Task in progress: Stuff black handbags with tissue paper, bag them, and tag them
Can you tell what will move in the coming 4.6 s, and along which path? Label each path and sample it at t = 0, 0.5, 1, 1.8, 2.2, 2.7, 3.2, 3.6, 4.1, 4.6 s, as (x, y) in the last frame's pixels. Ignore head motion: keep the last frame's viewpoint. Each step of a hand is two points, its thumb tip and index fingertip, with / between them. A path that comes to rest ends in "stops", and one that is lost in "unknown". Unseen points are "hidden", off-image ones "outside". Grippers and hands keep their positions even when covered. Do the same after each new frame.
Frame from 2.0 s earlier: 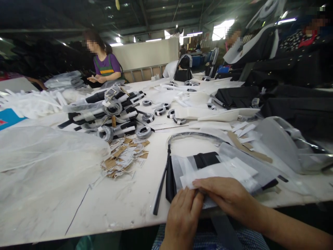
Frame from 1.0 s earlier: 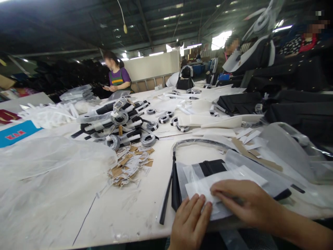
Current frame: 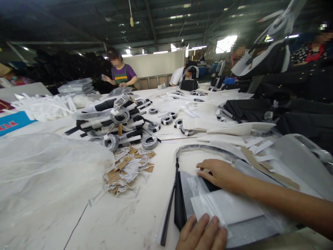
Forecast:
black handbag in translucent wrap: (224, 201) (224, 198) (225, 199) (233, 198) (232, 196) (233, 199) (229, 199) (226, 195) stops
left hand: (223, 237)/(225, 232) (222, 237)/(223, 232) (221, 237)/(225, 229) (216, 237)/(224, 224) (213, 231)/(223, 220) (210, 234)/(216, 218) outside/(219, 223) (211, 230)/(217, 228) (213, 234)/(214, 227) (212, 233)/(216, 221)
right hand: (197, 173)/(196, 173) (193, 176)/(195, 183) (193, 174)/(199, 183) outside outside (232, 231)/(228, 238) outside (218, 211)/(213, 213) (210, 206)/(211, 207) (207, 201)/(206, 194)

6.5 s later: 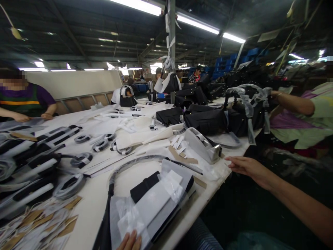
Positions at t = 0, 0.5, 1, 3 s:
right hand: (229, 157)/(225, 160) (238, 161)/(232, 159) outside (108, 186)/(110, 179)

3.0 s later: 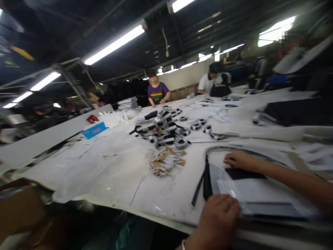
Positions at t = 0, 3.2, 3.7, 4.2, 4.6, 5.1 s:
black handbag in translucent wrap: (250, 191) hidden (268, 162) (276, 163) (288, 165) (276, 166)
left hand: (248, 219)/(246, 213) (191, 141)/(187, 140) (225, 134)/(224, 137) (259, 127)/(256, 138) (268, 132)/(261, 135) (250, 128)/(244, 128)

